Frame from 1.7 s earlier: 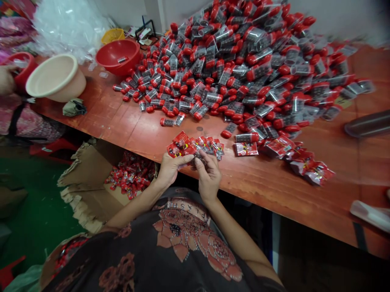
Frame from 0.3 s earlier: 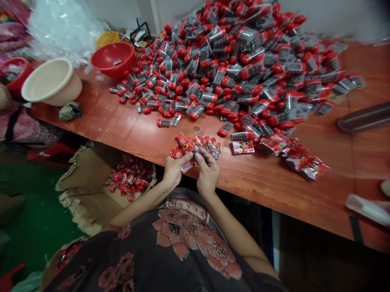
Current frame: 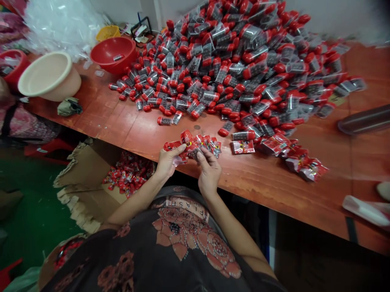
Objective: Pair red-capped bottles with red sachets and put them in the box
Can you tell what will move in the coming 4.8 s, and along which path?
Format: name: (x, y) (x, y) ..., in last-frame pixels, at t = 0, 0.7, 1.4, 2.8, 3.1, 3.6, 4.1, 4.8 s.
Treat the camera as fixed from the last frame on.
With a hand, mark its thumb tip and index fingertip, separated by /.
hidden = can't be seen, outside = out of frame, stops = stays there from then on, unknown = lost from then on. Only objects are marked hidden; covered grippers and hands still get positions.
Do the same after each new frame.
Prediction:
stack of red sachets: (174, 149) (172, 151) (176, 149) (172, 154) (176, 158) (173, 155) (173, 155) (163, 149)
red-capped bottle in red sachet: (191, 144) (188, 145) (191, 143) (185, 149) (189, 151) (210, 146) (186, 147) hidden
bunch of bottles in red sachets: (209, 145) (209, 145) (209, 145) (209, 145) (209, 145) (202, 147) (183, 146) (116, 170)
left hand: (185, 144)/(183, 145) (184, 146)/(172, 144) (191, 151)/(181, 137) (187, 156)/(182, 155) (190, 159)/(186, 156) (179, 151)/(178, 149) (179, 150)/(177, 135) unknown
right hand: (200, 154)/(201, 146) (199, 157)/(199, 148) (192, 157)/(196, 149) (187, 161)/(191, 148) (190, 161)/(192, 151) (209, 152)/(221, 142) (181, 155)/(184, 139) (113, 176)/(114, 160)

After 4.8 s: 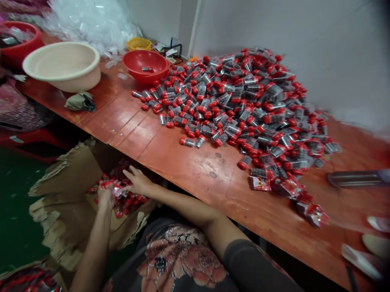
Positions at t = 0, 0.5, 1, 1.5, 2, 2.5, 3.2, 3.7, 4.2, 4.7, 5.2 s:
stack of red sachets: (192, 173) (187, 167) (205, 176) (203, 179) (208, 181) (214, 177) (216, 174) (216, 176) (216, 180) stops
red-capped bottle: (245, 162) (245, 162) (245, 160) (224, 174) (222, 181) (225, 185) (229, 181) (226, 178) (228, 178) (229, 180) (231, 181)
right hand: (121, 192)/(123, 172) (196, 169)/(193, 171) (244, 165)/(238, 160) (226, 177)/(222, 170) (227, 186)/(224, 177) (228, 187)/(226, 183) (233, 193)/(234, 181) (233, 192)/(232, 183) stops

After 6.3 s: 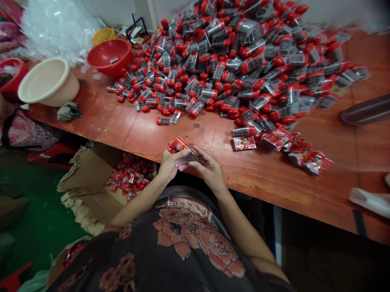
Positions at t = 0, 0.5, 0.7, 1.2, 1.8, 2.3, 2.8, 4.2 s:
stack of red sachets: (175, 148) (178, 149) (178, 151) (182, 151) (180, 144) (173, 141) (166, 138) (177, 149)
red-capped bottle: (188, 152) (190, 151) (190, 151) (201, 147) (214, 142) stops
red-capped bottle: (197, 109) (197, 109) (197, 109) (197, 109) (197, 109) (197, 109) (194, 108) (205, 147)
left hand: (191, 151)/(187, 149) (192, 152)/(189, 149) (192, 154)/(188, 150) (190, 149)/(189, 146) (174, 141)/(181, 139) (177, 140)/(180, 140) (172, 137)/(168, 135) (183, 142)/(181, 142)
right hand: (190, 162)/(193, 145) (194, 160)/(195, 147) (192, 160)/(193, 147) (207, 149)/(205, 145) (185, 150)/(187, 140) (179, 151)/(180, 143) (194, 117)/(190, 109) (201, 151)/(199, 144)

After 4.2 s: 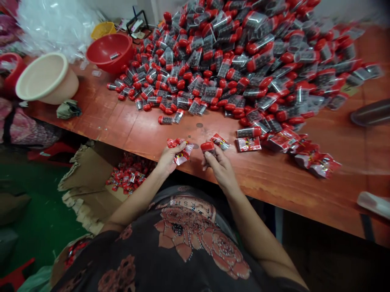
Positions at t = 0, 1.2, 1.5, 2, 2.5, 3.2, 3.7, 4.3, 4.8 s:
stack of red sachets: (180, 150) (176, 147) (175, 147) (174, 149) (172, 148) (172, 155) (168, 150) (170, 152) (171, 152)
red-capped bottle: (210, 148) (195, 155) (194, 159) (194, 156) (189, 154) stops
left hand: (187, 142)/(184, 142) (188, 145)/(184, 145) (188, 147)/(184, 146) (190, 152)/(186, 147) (190, 155)/(185, 151) (190, 155)/(185, 151) (181, 146)/(176, 144) (189, 155)/(184, 150) (190, 157)/(185, 151)
right hand: (205, 152)/(203, 145) (196, 158)/(197, 149) (194, 160)/(194, 153) (196, 158)/(197, 150) (193, 162)/(195, 148) (198, 162)/(200, 152) (199, 162)/(200, 152) (196, 163)/(198, 153) (195, 166)/(196, 155)

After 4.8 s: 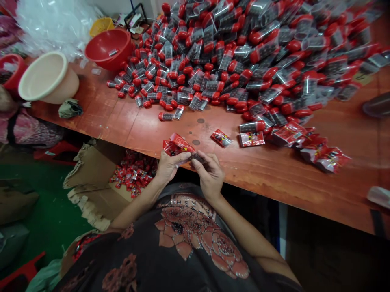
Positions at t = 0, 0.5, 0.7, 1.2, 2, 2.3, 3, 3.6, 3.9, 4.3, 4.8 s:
stack of red sachets: (171, 148) (176, 150) (178, 151) (178, 149) (180, 148) (179, 150) (156, 136) (158, 139) (161, 139) (159, 137) (158, 137)
red-capped bottle: (188, 149) (191, 145) (193, 146) (189, 147) (191, 146) (212, 142) stops
red-capped bottle: (179, 113) (179, 113) (179, 113) (179, 113) (179, 113) (179, 113) (175, 114) (183, 129) (181, 140) (178, 141) (180, 144)
left hand: (191, 153)/(185, 147) (193, 151)/(189, 146) (195, 152)/(191, 147) (192, 150)/(190, 146) (196, 152)/(194, 146) (186, 147)/(185, 140) (162, 132)/(160, 132) (164, 133)/(162, 134) (168, 133)/(166, 133) stops
right hand: (195, 161)/(197, 150) (198, 157)/(201, 145) (198, 156)/(202, 145) (198, 158)/(197, 148) (197, 158)/(197, 147) (216, 148)/(218, 144) (176, 118)/(175, 116) (182, 134)/(182, 124) (181, 144)/(178, 134) (182, 145)/(177, 136) (183, 145)/(181, 138)

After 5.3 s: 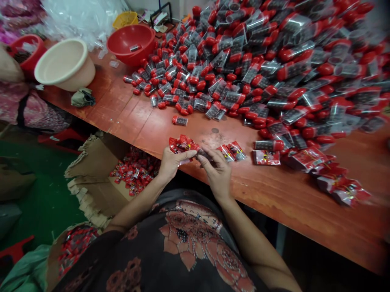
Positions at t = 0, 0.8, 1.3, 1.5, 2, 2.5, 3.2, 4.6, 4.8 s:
stack of red sachets: (177, 146) (182, 150) (186, 151) (186, 152) (193, 157) (182, 150) (163, 142) (183, 145) (183, 146)
red-capped bottle: (194, 149) (198, 148) (201, 152) (199, 154) (209, 157) (220, 155) stops
red-capped bottle: (180, 121) (180, 121) (180, 121) (180, 121) (180, 121) (180, 121) (180, 125) (205, 157) (204, 158)
left hand: (196, 151)/(191, 146) (201, 155)/(195, 149) (204, 160)/(201, 154) (203, 156)/(199, 148) (203, 157)/(200, 149) (189, 148)/(186, 142) (167, 136)/(166, 137) (197, 149)/(191, 144) (199, 155)/(192, 145)
right hand: (201, 157)/(201, 146) (204, 161)/(204, 150) (201, 166)/(205, 149) (201, 168)/(204, 151) (212, 164)/(213, 158) (193, 152)/(192, 145) (182, 127)/(180, 123) (209, 161)/(207, 154) (206, 163)/(206, 154)

